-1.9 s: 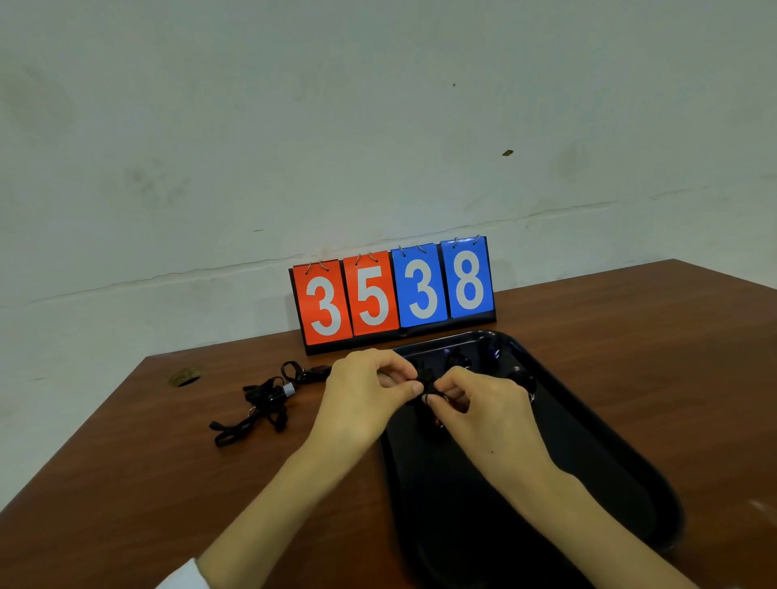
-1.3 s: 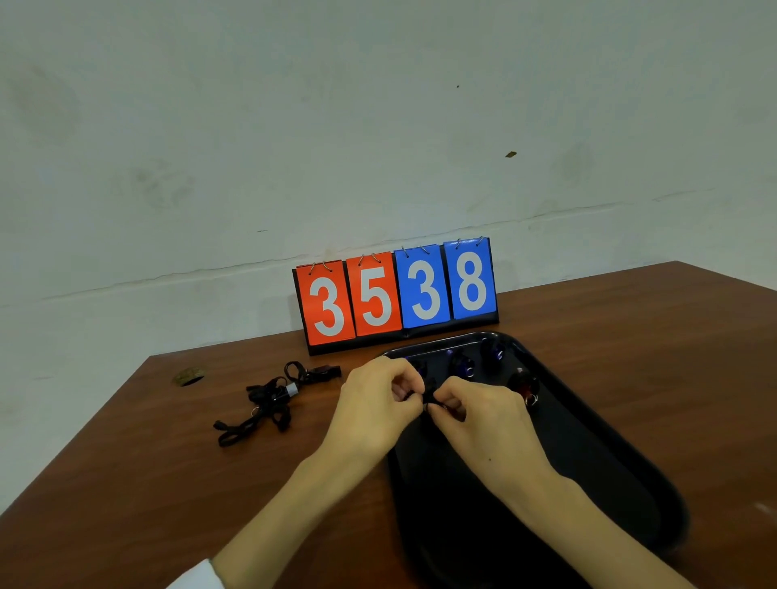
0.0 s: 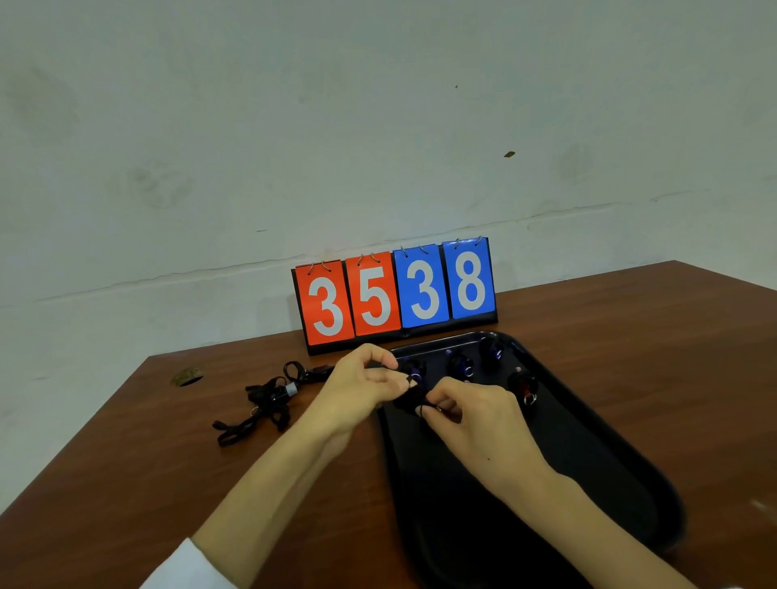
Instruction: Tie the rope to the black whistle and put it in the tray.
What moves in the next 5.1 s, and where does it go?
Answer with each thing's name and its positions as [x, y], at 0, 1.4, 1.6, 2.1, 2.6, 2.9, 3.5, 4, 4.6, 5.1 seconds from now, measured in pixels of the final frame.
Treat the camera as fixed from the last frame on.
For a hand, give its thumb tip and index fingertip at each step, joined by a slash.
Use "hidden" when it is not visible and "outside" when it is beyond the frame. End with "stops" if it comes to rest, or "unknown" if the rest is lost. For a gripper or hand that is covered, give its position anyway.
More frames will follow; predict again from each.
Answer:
black whistle with gray tip and cord: [413, 396] [460, 470] [455, 471] [457, 482] stops
black whistle with gray tip and cord: [274, 397] [274, 397] [274, 397] [274, 397] [224, 429] [295, 379] [457, 354] [439, 361] [424, 378] [427, 380]
left hand: [409, 381]/[403, 365] [451, 428]/[463, 421] [436, 441]/[459, 436] [421, 423]/[433, 405] [290, 386]/[280, 375] [305, 378]/[294, 360] [320, 398]/[331, 387] [332, 426]/[313, 421] [347, 400]/[347, 395] [356, 399]/[359, 407]
right hand: [418, 411]/[423, 404] [445, 472]/[468, 482] [443, 472]/[455, 466] [455, 429]/[499, 467] [376, 402]/[403, 426] [383, 387]/[382, 405] [461, 326]/[435, 345] [413, 368]/[424, 356] [387, 389]/[394, 384] [396, 385]/[400, 379]

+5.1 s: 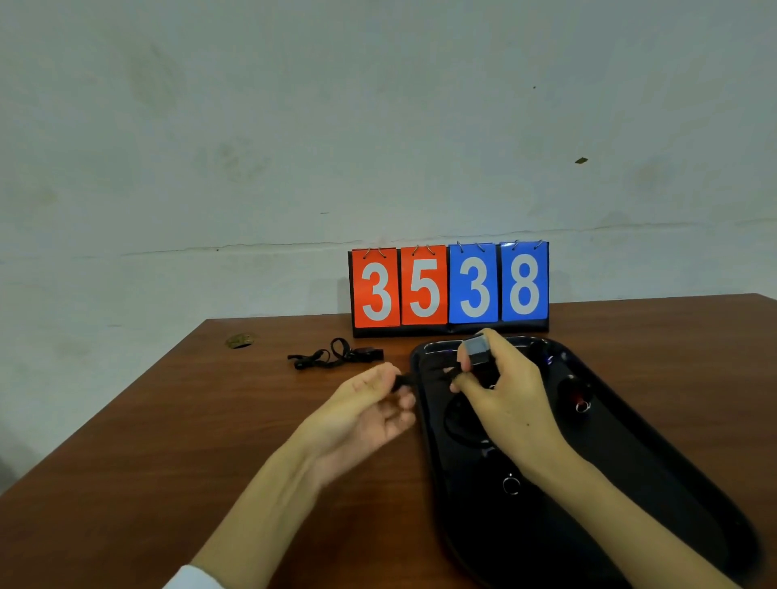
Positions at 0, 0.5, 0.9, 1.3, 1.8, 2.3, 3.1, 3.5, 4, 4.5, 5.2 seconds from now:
black whistle with gray tip and cord: [482, 362] [473, 354] [475, 363] [483, 356] [476, 360] [477, 361] [475, 365] [499, 352] [520, 335] [493, 337] [474, 340]
left hand: [409, 368]/[408, 380] [419, 388]/[429, 365] [413, 375]/[417, 360] [405, 362]/[392, 334] [417, 373]/[413, 349] [419, 375]/[426, 353] [413, 374]/[427, 374] [408, 372]/[422, 376] [357, 361]/[353, 352] [371, 392]/[367, 379] [445, 395]/[446, 391]
right hand: [445, 366]/[454, 358] [423, 361]/[436, 364] [450, 335]/[435, 356] [438, 366]/[449, 358] [425, 376]/[436, 367] [424, 371]/[440, 369] [423, 373]/[444, 372] [448, 356]/[466, 360] [465, 338]/[485, 342] [470, 332]/[464, 322] [477, 334]/[456, 336]

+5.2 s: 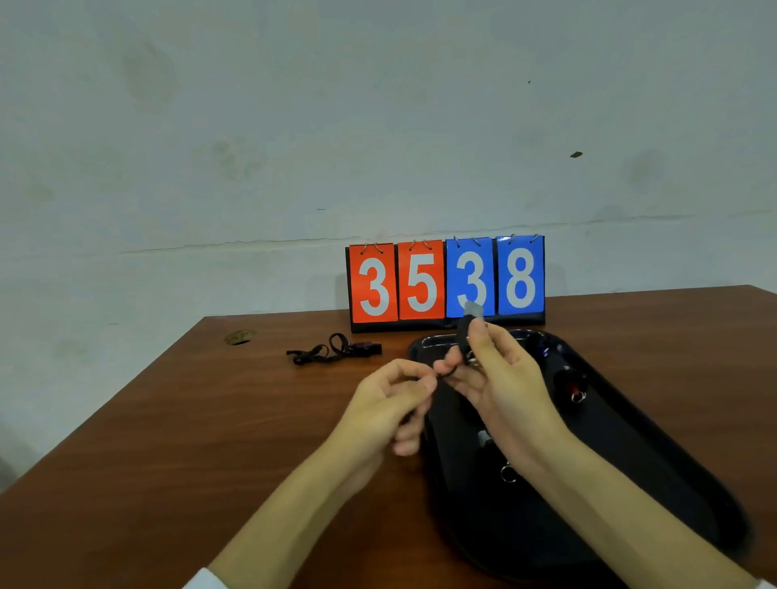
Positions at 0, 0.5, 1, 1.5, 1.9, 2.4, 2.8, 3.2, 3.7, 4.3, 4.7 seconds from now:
black whistle with gray tip and cord: [467, 329] [447, 351] [531, 314] [476, 346] [497, 335] [444, 366] [424, 400] [437, 345] [445, 393] [408, 402] [428, 360]
left hand: [441, 385]/[442, 382] [421, 382]/[429, 388] [396, 388]/[364, 409] [458, 396]/[443, 364] [412, 381]/[427, 379] [421, 386]/[429, 383] [412, 376]/[425, 377] [432, 388]/[451, 405] [438, 390]/[442, 391] [431, 397]/[432, 412] [424, 397]/[441, 369]
right hand: [471, 324]/[451, 327] [453, 365]/[455, 341] [498, 317]/[483, 309] [446, 362]/[441, 364] [464, 343]/[462, 343] [449, 375]/[445, 373] [439, 410]/[437, 418] [449, 365]/[446, 364] [441, 406]/[442, 394] [425, 415]/[421, 407] [441, 378]/[444, 372]

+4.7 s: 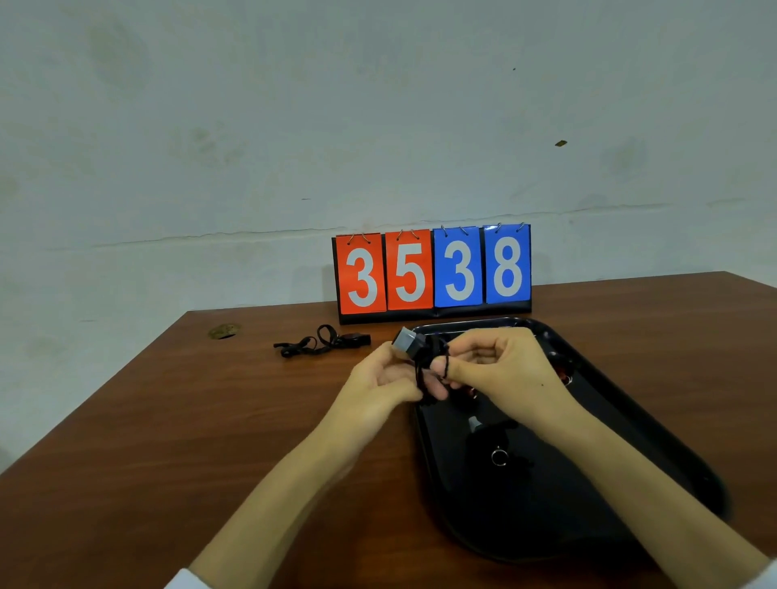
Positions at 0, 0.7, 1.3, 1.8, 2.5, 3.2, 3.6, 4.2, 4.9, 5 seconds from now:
black whistle with gray tip and cord: [420, 349] [427, 356] [399, 405] [436, 341] [399, 430] [431, 348] [425, 364] [424, 379] [413, 390] [411, 387]
left hand: [416, 385]/[433, 356] [443, 378]/[421, 410] [411, 354]/[402, 387] [412, 364]/[418, 397] [416, 360]/[384, 398] [415, 379]/[432, 381] [417, 373]/[421, 346] [413, 372]/[413, 357] [398, 379]/[378, 368] [392, 382]/[370, 376]
right hand: [433, 366]/[436, 360] [440, 368]/[440, 360] [417, 411]/[411, 407] [448, 353]/[450, 351] [416, 434]/[413, 435] [442, 359]/[442, 363] [428, 379]/[436, 373] [428, 395]/[437, 391] [418, 408]/[432, 407] [418, 400]/[434, 404]

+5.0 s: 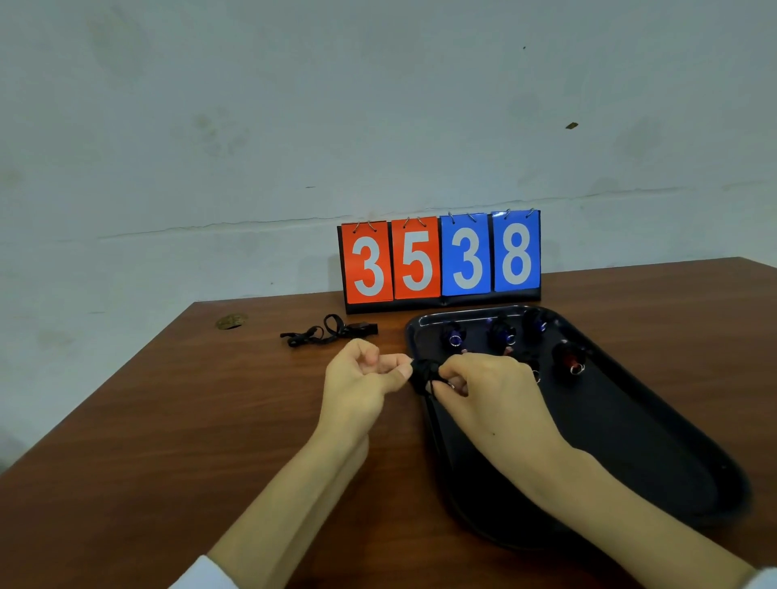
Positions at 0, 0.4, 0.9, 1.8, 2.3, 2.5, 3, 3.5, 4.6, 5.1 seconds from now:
black whistle with gray tip and cord: [422, 375] [436, 369] [432, 376] [447, 368] [446, 382] [442, 381] [437, 385] [458, 398] [595, 423] hidden
left hand: [403, 370]/[381, 365] [426, 361]/[430, 358] [419, 374]/[431, 368] [440, 369]/[435, 366] [425, 367]/[440, 359] [422, 374]/[433, 364] [417, 358]/[424, 368] [432, 350]/[440, 363] [445, 396]/[462, 381] [326, 369]/[339, 358]
right hand: [430, 389]/[447, 392] [437, 378]/[445, 379] [433, 383]/[443, 383] [442, 362]/[450, 368] [435, 380]/[452, 386] [437, 386]/[453, 391] [436, 397]/[448, 392] [429, 399]/[443, 329] [552, 410]/[576, 376] [361, 339]/[367, 332]

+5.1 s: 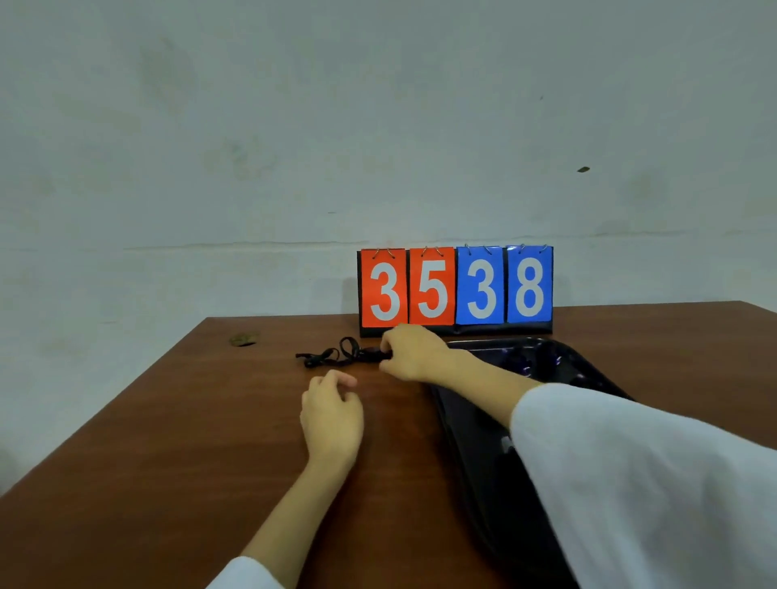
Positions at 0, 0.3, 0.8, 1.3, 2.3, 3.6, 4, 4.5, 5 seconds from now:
black whistle with cord: [374, 355] [359, 353] [434, 366] [509, 316] [473, 325] [468, 340] [470, 372] [440, 418] [476, 343]
left hand: [345, 391]/[360, 381] [344, 388]/[358, 377] [436, 386]/[427, 343] [378, 370]/[376, 353] [510, 415]/[504, 363] [458, 382]/[461, 402] [465, 384]/[466, 399] [445, 374]/[435, 384] [450, 381]/[450, 396]
right hand: [380, 362]/[385, 356] [367, 357]/[363, 342] [422, 376]/[415, 353] [518, 310]/[496, 305] [478, 334]/[474, 329] [483, 360]/[485, 346] [479, 379]/[471, 361] [467, 421]/[455, 420] [494, 357]/[489, 344]

